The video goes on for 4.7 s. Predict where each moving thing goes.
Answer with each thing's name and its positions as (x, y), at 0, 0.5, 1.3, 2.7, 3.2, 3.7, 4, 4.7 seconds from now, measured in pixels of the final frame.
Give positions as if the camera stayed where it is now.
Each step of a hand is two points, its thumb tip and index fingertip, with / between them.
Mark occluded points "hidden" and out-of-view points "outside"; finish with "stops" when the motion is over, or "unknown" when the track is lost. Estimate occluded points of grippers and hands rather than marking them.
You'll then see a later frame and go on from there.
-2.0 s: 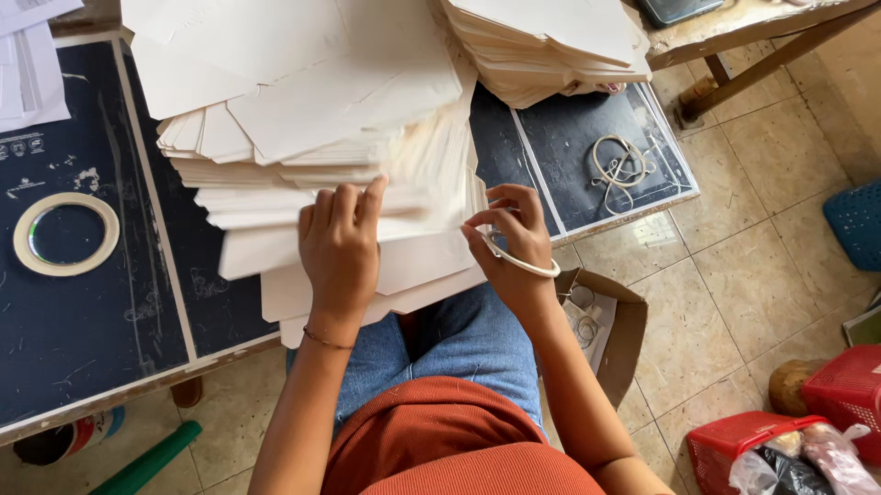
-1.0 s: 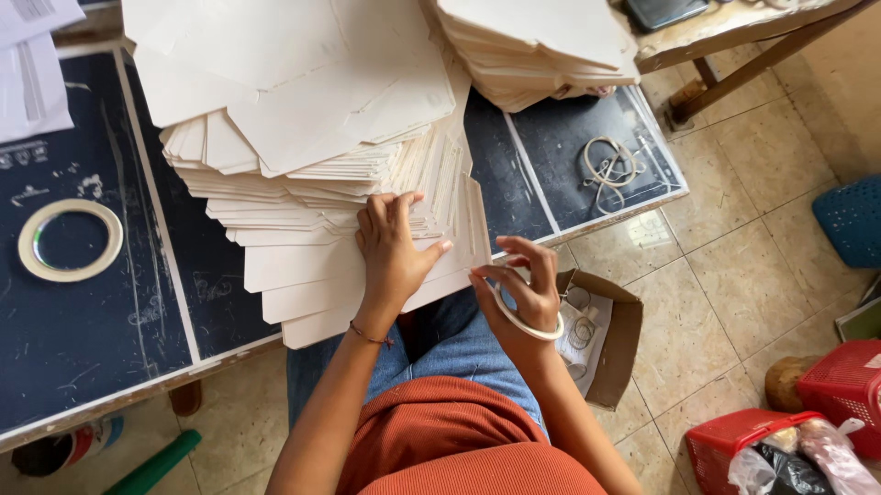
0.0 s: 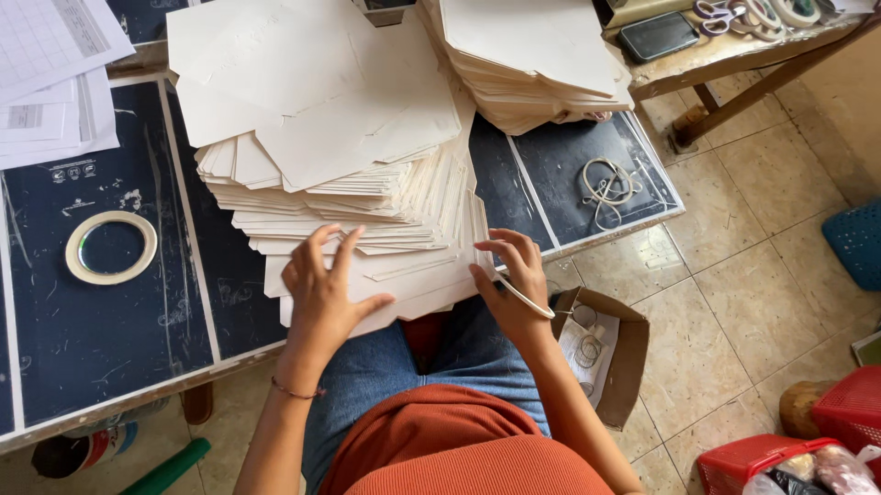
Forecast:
thin white tape roll: (524, 297) (535, 298) (555, 310) (501, 124) (482, 88) (730, 190) (625, 217) (599, 230)
large stack of white box blanks: (330, 124) (330, 124) (330, 124) (319, 138) (328, 120) (301, 25) (402, 201) (365, 207)
left hand: (388, 301)/(359, 229) (391, 293)/(430, 250) (420, 275)/(428, 250) (222, 116)/(136, 112) (253, 130)/(200, 118) (152, 152)/(122, 96) (245, 257)/(206, 186) (229, 267)/(169, 190)
right hand: (472, 265)/(478, 245) (485, 267)/(494, 240) (502, 280)/(517, 245) (461, 89)/(487, 82) (408, 92)/(453, 27) (568, 141)/(835, 46) (540, 210)/(666, 135) (503, 220)/(630, 119)

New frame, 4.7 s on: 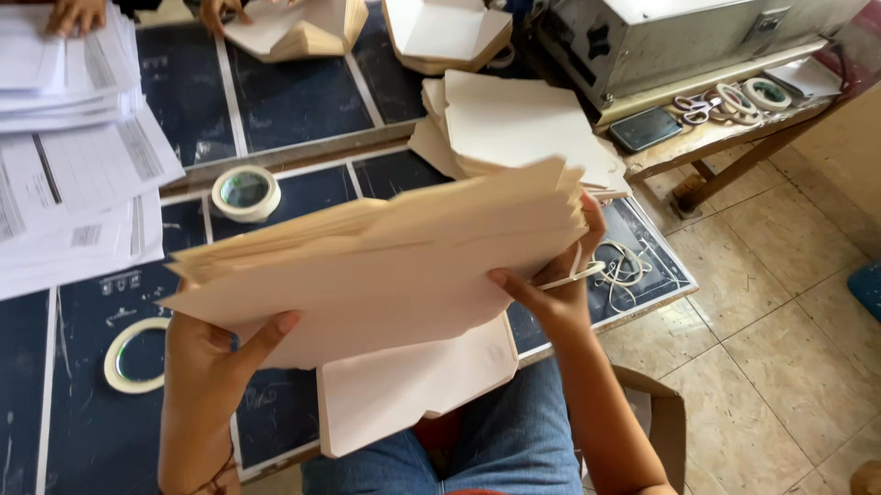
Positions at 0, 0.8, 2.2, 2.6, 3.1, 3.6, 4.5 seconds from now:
thin white tape roll: (571, 276) (497, 358) (558, 308) (410, 333) (640, 294) (552, 320) outside
large stack of white box blanks: (392, 268) (378, 319) (382, 322) (388, 325) (479, 267) (436, 309) (535, 104)
left hand: (294, 313)/(257, 262) (309, 339)/(228, 256) (310, 352)/(253, 293) (327, 363)/(256, 309) (336, 349)/(271, 285) (335, 347)/(280, 288) (491, 127)/(469, 145)
right hand: (496, 274)/(580, 195) (362, 336)/(395, 264) (492, 295)/(560, 221) (306, 323)/(298, 298) (614, 259)/(688, 196) (526, 299)/(581, 249) outside

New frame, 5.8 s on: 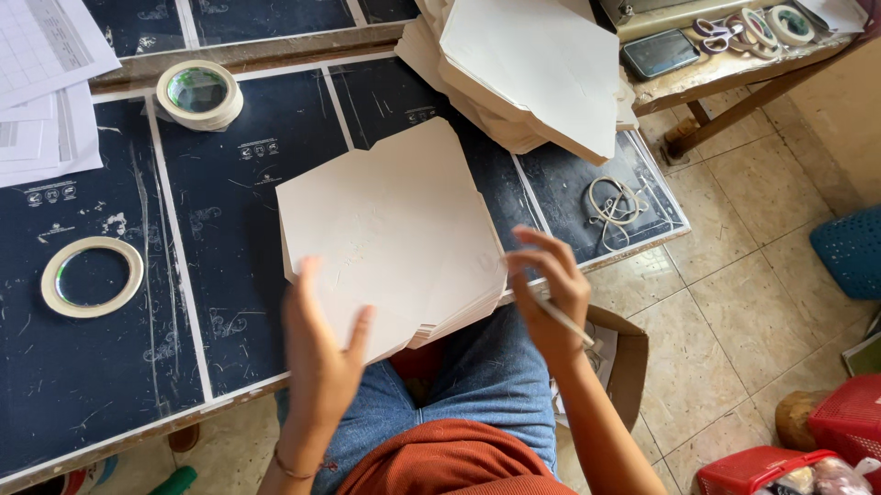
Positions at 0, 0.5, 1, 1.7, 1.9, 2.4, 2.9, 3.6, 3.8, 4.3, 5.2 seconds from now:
thin white tape roll: (562, 318) (529, 322) (501, 327) (559, 285) (552, 284) (537, 277) (525, 294) (486, 327) (496, 322) (545, 288) (533, 294)
stack of white box blanks: (390, 241) (383, 240) (396, 269) stops
white box blank sheet: hidden hidden hidden (385, 233) (385, 233) (369, 213) (365, 154) stops
left hand: (368, 308)/(312, 262) (283, 314)/(267, 279) (411, 324)/(381, 266) (421, 329)/(381, 269) (423, 327)/(386, 268) (427, 273)/(440, 230) (455, 278)/(420, 233) (412, 327)/(383, 268) (420, 327)/(386, 269) (440, 319)/(412, 271) (462, 283)/(430, 233)
right hand: (512, 264)/(507, 260) (507, 281)/(488, 276) (435, 313)/(445, 312) (495, 280)/(512, 275) (488, 279)/(509, 274) (479, 269)/(484, 261) (472, 267)/(477, 269) (424, 318)/(429, 314) (437, 307)/(440, 293) (495, 280)/(507, 276) (481, 271)/(487, 272)

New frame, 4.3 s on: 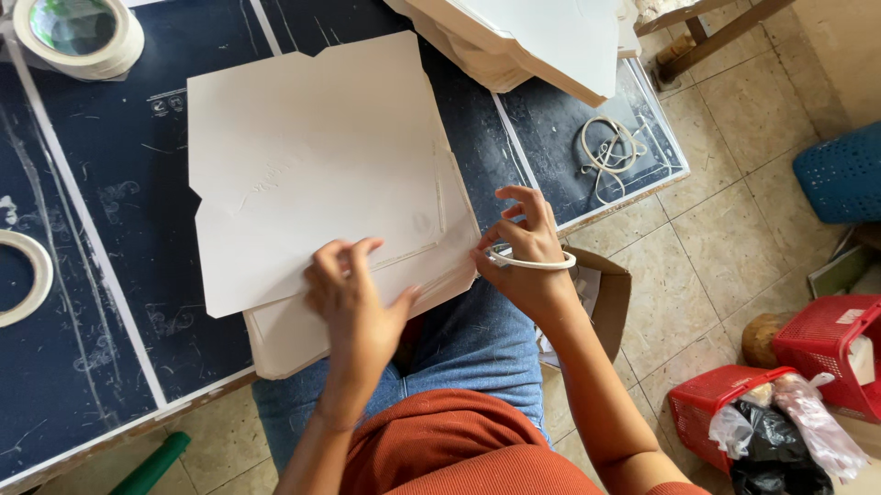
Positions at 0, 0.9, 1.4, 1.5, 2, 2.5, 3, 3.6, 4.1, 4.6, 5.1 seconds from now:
thin white tape roll: (531, 260) (518, 270) (485, 299) (475, 300) (540, 251) (539, 239) (533, 234) (493, 244) (500, 276) (467, 294) (534, 235)
white box blank sheet: hidden (269, 270) (269, 270) (269, 270) (269, 270) (269, 270) (291, 273) (239, 235) stops
left hand: (415, 298)/(378, 248) (437, 256)/(396, 201) (392, 283)/(356, 214) (383, 302)/(342, 234) (393, 304)/(349, 246) (438, 274)/(403, 218) (448, 263)/(408, 212) (413, 249)/(386, 199) (424, 239)/(383, 193) (384, 307)/(348, 248) (395, 305)/(350, 252)
right hand: (474, 252)/(488, 248) (458, 245)/(464, 245) (412, 297)/(418, 292) (403, 298)/(408, 293) (472, 240)/(484, 236) (472, 233)/(490, 229) (468, 232)/(489, 227) (434, 236)/(441, 232) (445, 247)/(444, 247) (400, 297)/(406, 293) (472, 234)/(486, 233)

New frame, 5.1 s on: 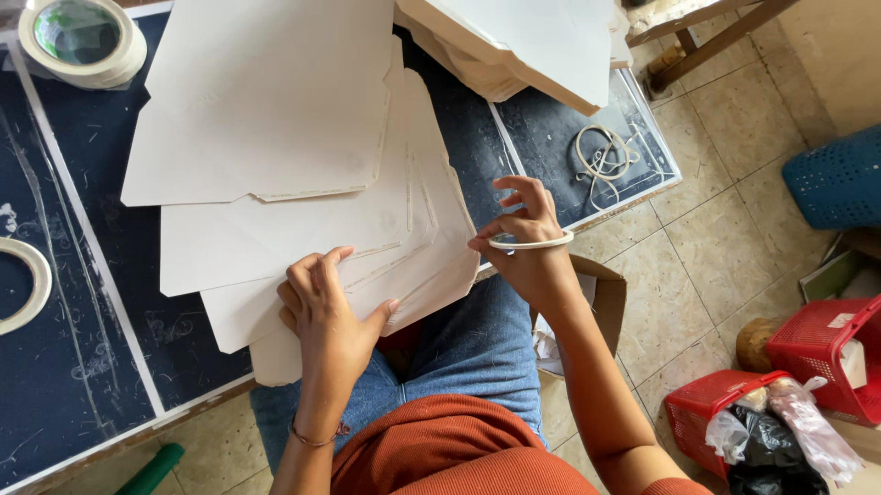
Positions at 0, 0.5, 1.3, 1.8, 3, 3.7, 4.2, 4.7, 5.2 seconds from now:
thin white tape roll: (531, 241) (522, 247) (499, 267) (461, 293) (513, 250) (499, 275) (510, 282) (514, 288) (445, 316)
stack of white box blanks: (399, 292) (399, 292) (399, 292) (399, 292) (399, 292) (399, 292) (372, 300) (281, 360) (281, 360)
white box blank sheet: hidden hidden (247, 283) (247, 283) (262, 280) (221, 248) stops
left hand: (394, 310)/(349, 258) (470, 269)/(435, 215) (423, 252)/(386, 201) (376, 297)/(340, 238) (405, 253)/(414, 217) (417, 252)/(370, 205) (218, 302)/(114, 302) (204, 335)/(111, 337) (352, 322)/(305, 264)
right hand: (471, 240)/(484, 238) (470, 238)/(483, 233) (441, 244)/(446, 247) (394, 294)/(401, 291) (455, 238)/(465, 232) (444, 249)/(448, 252) (466, 268)/(479, 235) (459, 270)/(452, 262) (380, 324)/(386, 318)

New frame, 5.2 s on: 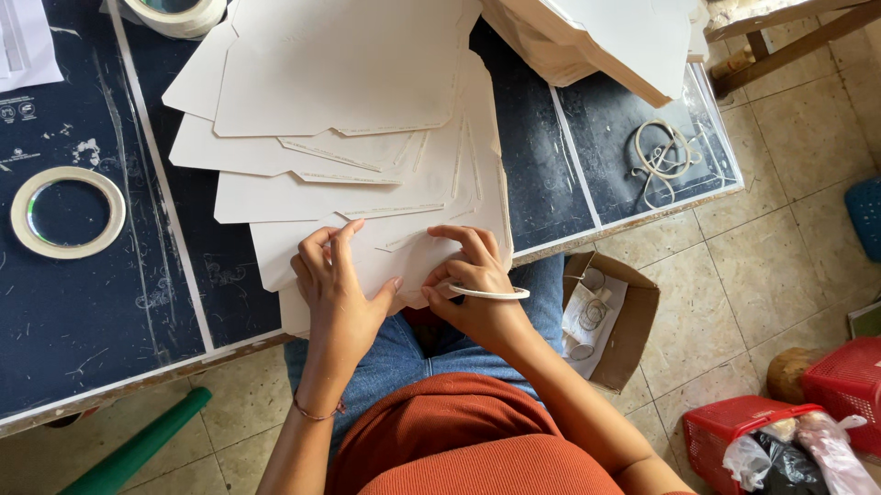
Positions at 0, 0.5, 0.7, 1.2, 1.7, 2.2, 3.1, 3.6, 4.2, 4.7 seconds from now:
thin white tape roll: (489, 292) (554, 280) (568, 264) (577, 274) (542, 263) (533, 300) (561, 275) (552, 273) (535, 282) (496, 303)
white box blank sheet: hidden hidden hidden hidden (298, 255) (298, 255) (298, 255) (278, 222) (277, 211) (277, 211)
left hand: (396, 288)/(359, 225) (417, 292)/(362, 222) (416, 292)/(364, 225) (457, 246)/(460, 219) (455, 246)/(422, 189) (436, 241)/(412, 185) (421, 296)/(389, 230) (395, 233)/(416, 213) (463, 251)/(425, 192) (414, 283)/(381, 220)
right hand: (424, 292)/(431, 287) (485, 257)/(504, 259) (504, 252)/(522, 250) (514, 234)/(525, 238) (481, 232)/(489, 231) (465, 276)/(471, 274) (505, 259)/(520, 259) (487, 242)/(496, 239) (486, 245)/(492, 248) (428, 293)/(436, 289)

